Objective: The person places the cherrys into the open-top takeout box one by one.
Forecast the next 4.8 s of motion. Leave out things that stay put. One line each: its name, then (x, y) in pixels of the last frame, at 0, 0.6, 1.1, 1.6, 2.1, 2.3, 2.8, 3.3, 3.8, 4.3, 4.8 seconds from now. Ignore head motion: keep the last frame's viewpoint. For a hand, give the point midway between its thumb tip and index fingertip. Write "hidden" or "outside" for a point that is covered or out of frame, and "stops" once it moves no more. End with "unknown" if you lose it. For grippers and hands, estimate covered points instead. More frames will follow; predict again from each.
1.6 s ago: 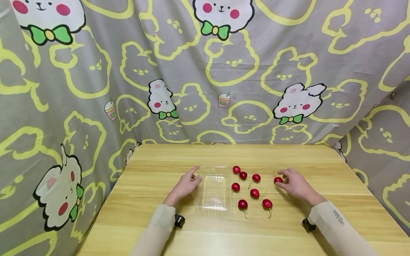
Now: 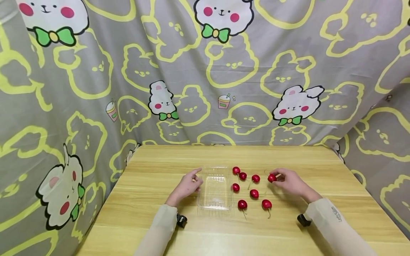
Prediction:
red cherry: (272, 178) (266, 174) (257, 171) (247, 169) (235, 170) (231, 171) (223, 173) (216, 175) (213, 177) stops
right hand: (273, 180) (266, 176) (256, 174) (246, 171) (234, 173) (229, 174) (220, 177) (214, 179) (212, 180) stops

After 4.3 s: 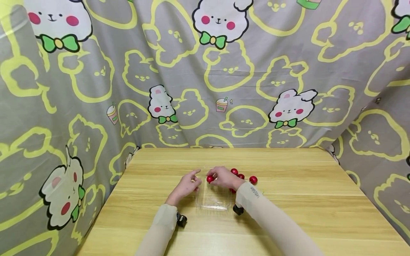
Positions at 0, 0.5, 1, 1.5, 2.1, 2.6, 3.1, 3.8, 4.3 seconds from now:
right hand: (208, 181) (208, 182) (208, 181) (207, 180) (206, 179) (207, 178) (207, 178) (212, 175) (221, 173)

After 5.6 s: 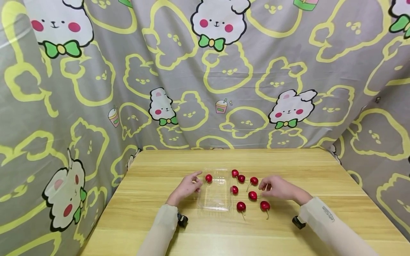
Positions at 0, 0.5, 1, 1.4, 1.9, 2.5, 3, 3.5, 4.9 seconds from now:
red cherry: (265, 206) (265, 206) (265, 204) (267, 200) (265, 191) (255, 184) (241, 179) (228, 178) (212, 186)
right hand: (261, 194) (264, 203) (265, 207) (267, 203) (265, 195) (254, 187) (241, 182) (227, 181) (211, 189)

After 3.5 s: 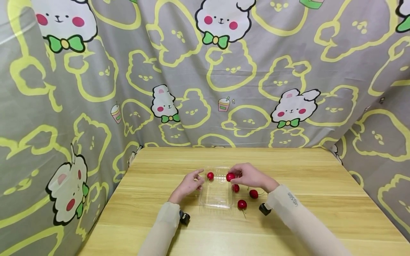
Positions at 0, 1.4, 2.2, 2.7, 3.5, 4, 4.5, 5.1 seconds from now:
red cherry: (230, 176) (213, 184) stops
right hand: (229, 179) (213, 187) (212, 187) (213, 186) (211, 185) (211, 185) (211, 185) (215, 182)

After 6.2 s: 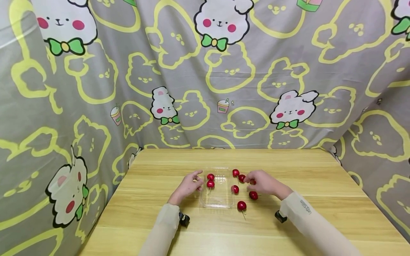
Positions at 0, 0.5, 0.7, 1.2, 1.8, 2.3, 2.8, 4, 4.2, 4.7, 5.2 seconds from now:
red cherry: (253, 195) (253, 195) (252, 195) (254, 195) (252, 191) (245, 186) (233, 182) (214, 186) (213, 188) (212, 189) (210, 190)
right hand: (247, 187) (251, 196) (252, 197) (254, 199) (250, 194) (245, 189) (232, 186) (214, 188) (213, 190) (212, 193) (211, 193)

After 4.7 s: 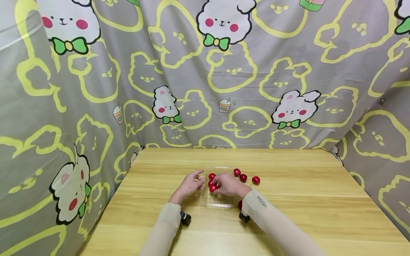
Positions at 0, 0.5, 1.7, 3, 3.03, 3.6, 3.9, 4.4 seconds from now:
right hand: (213, 192) (212, 192) (212, 194) (212, 193) (211, 193) (212, 192) (217, 186) (235, 180)

